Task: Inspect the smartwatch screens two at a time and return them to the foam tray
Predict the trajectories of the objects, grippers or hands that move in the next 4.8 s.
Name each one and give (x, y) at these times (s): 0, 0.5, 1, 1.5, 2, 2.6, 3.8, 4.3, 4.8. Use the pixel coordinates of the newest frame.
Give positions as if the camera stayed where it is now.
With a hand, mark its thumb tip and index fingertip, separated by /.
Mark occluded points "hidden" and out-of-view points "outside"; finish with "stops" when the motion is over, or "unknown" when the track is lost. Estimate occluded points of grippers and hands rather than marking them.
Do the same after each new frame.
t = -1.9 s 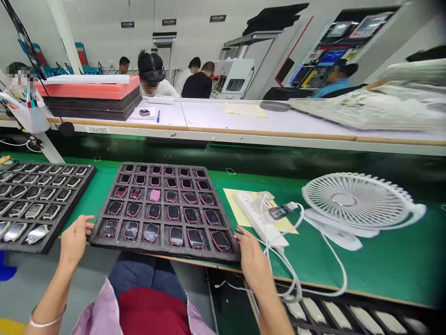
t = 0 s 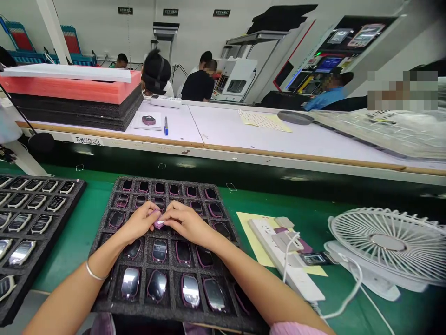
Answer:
purple smartwatch: (158, 221) (159, 214) (161, 213) (161, 222) (156, 223) (159, 225) (154, 222) stops
white charging cable: hidden hidden hidden (225, 228) (298, 311) (322, 317) stops
left hand: (164, 212)/(159, 213) (152, 197)/(160, 223) (161, 226)/(161, 202) (156, 231)/(162, 215) (158, 229)/(159, 217) (149, 224)/(173, 223) unknown
right hand: (164, 221)/(158, 223) (167, 208)/(163, 212) (170, 209)/(167, 212) (178, 205)/(175, 207) (256, 222)/(252, 225) (244, 230)/(237, 222) (265, 292)/(246, 272) unknown

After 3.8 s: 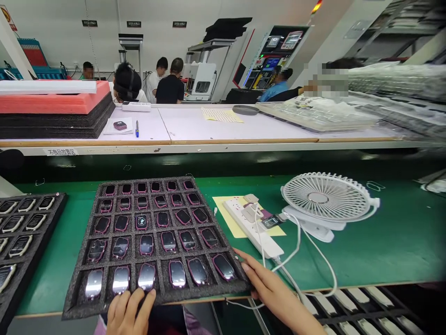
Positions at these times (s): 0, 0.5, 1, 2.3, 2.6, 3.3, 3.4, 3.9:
black foam tray of purple smartwatches: (154, 233) (153, 233) (152, 233) (123, 236) (132, 239) (144, 240) (144, 239) (144, 234)
purple smartwatch: (141, 221) (141, 221) (141, 221) (134, 203) (143, 210) (153, 209) (152, 206) (151, 203)

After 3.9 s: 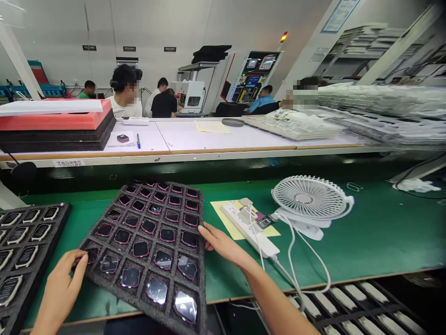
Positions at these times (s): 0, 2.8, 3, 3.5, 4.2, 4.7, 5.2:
black foam tray of purple smartwatches: (150, 240) (164, 250) stops
purple smartwatch: (155, 210) (150, 237) stops
purple smartwatch: hidden (194, 193) (196, 195) (197, 197) (150, 202) (151, 202) (156, 202)
left hand: (88, 262)/(88, 261) (99, 203)/(107, 201) (102, 203)/(111, 202) (112, 204)/(113, 202) (156, 216)/(151, 201) (155, 218)/(152, 202) (156, 214)/(156, 200)
right hand: (198, 226)/(194, 227) (217, 216)/(210, 208) (210, 208)/(205, 204) (196, 202)/(194, 196) (154, 205)/(149, 202) (157, 204)/(155, 208) (159, 204)/(158, 205)

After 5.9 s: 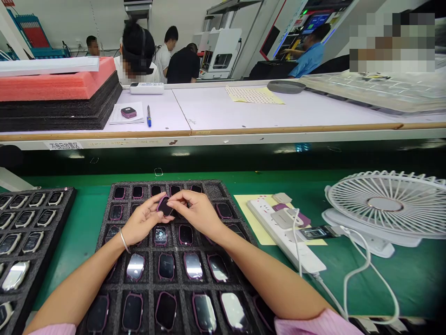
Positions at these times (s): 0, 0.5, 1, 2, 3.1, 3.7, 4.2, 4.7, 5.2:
purple smartwatch: (165, 206) (165, 205) (165, 205) (166, 208) (165, 209) (218, 186) (217, 189) stops
purple smartwatch: (137, 192) (137, 192) (137, 192) (137, 192) (137, 192) (137, 192) (137, 192) (139, 192) (161, 204)
left hand: (165, 212)/(167, 192) (165, 212)/(167, 192) (165, 213)/(167, 192) (167, 213)/(169, 194) (168, 215)/(165, 199) (125, 187)/(125, 186) (126, 197)/(121, 191) (128, 199)/(123, 190) (128, 197)/(125, 192)
right hand: (167, 201)/(167, 204) (168, 202)/(167, 205) (168, 201)/(166, 205) (171, 202)/(171, 206) (163, 200)/(167, 206) (215, 179)/(216, 185) (184, 188)/(179, 186) (137, 192)/(142, 190) (161, 200)/(159, 199)

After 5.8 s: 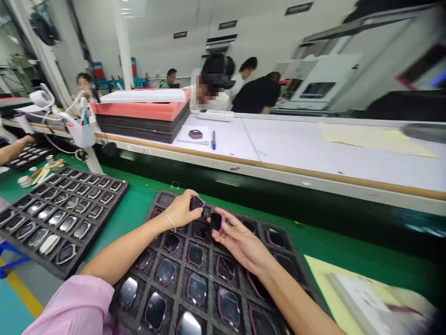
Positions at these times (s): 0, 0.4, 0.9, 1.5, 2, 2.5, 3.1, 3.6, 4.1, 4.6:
purple smartwatch: (197, 204) (200, 209) stops
left hand: (197, 210)/(197, 199) (201, 216)/(203, 205) (205, 218)/(203, 207) (203, 219)/(204, 207) (203, 220)/(204, 207) (203, 220)/(204, 207) (203, 220)/(204, 207) (205, 220)/(205, 206) (206, 219)/(205, 206) (206, 210)/(200, 202)
right hand: (220, 222)/(214, 210) (225, 223)/(217, 210) (222, 226)/(214, 211) (225, 227)/(215, 213) (225, 227)/(214, 212) (225, 227)/(215, 212) (225, 228)/(215, 214) (226, 228)/(214, 213) (227, 228)/(215, 212) (224, 219)/(215, 208)

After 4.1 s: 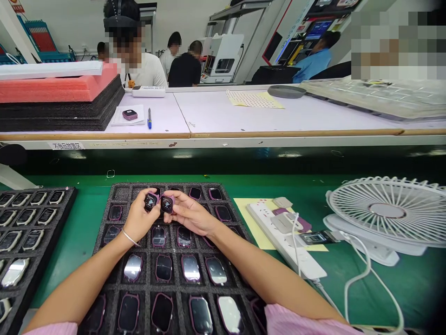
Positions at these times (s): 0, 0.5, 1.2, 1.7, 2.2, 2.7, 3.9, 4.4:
purple smartwatch: (167, 204) (169, 199) (174, 198) (174, 201) (174, 200) (174, 200) hidden hidden
purple smartwatch: (150, 201) (151, 198) (158, 201) (159, 203) stops
left hand: (158, 204)/(156, 191) (156, 195)/(152, 187) (160, 203)/(159, 190) (159, 207)/(160, 192) (161, 205)/(160, 192) stops
right hand: (174, 208)/(164, 195) (173, 198)/(165, 189) (175, 205)/(170, 190) stops

